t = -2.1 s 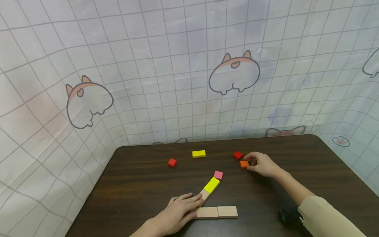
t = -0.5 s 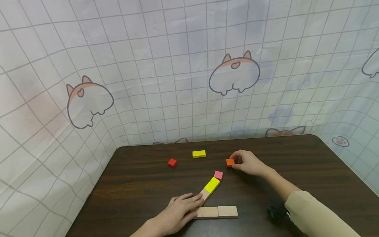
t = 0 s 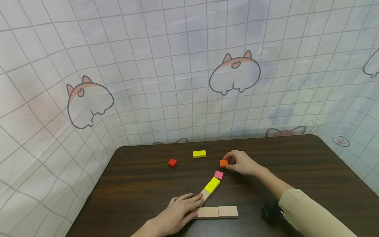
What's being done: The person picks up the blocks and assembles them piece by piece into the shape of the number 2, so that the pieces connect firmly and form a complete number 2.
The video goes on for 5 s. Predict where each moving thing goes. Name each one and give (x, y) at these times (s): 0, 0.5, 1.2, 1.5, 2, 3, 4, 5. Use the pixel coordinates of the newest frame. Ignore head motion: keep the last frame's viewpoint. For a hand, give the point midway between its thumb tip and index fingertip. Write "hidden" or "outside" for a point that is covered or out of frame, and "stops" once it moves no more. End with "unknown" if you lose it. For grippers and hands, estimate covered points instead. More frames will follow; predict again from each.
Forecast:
red square block: (239, 154) (239, 154) (239, 154) (239, 154) (239, 154) (238, 155) (238, 155) (230, 154)
right hand: (223, 162) (220, 163) (220, 166) (220, 166) (219, 165) (237, 153) (235, 153) (228, 153)

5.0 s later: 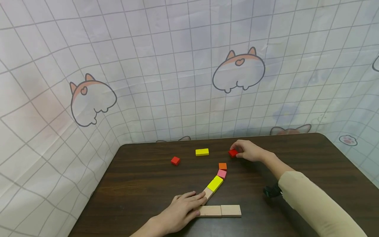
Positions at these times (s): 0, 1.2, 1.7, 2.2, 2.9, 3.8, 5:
red square block: (233, 153) (221, 156) (219, 158) stops
right hand: (231, 151) (220, 155) (218, 156) (217, 156) (218, 157) (221, 158) (223, 173)

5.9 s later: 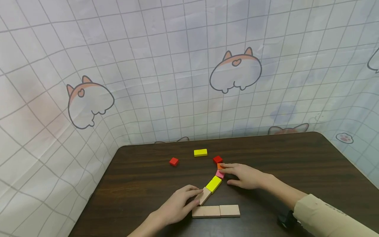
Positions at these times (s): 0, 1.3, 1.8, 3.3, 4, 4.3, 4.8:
left hand: (202, 193) (196, 167) (196, 156) (197, 151) (198, 152) (199, 154) (201, 155)

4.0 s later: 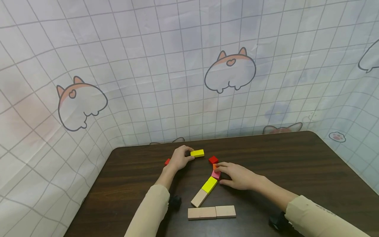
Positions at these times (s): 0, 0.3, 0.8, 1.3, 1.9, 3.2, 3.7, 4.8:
left hand: (193, 153) (195, 154) (197, 155) (198, 157) (197, 156) (173, 159) (170, 161) (174, 161)

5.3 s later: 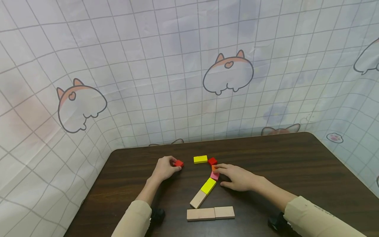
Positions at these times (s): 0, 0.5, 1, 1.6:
red square block: (179, 164) (185, 160) (188, 160) hidden
left hand: (179, 163) (185, 160) (188, 160) unknown

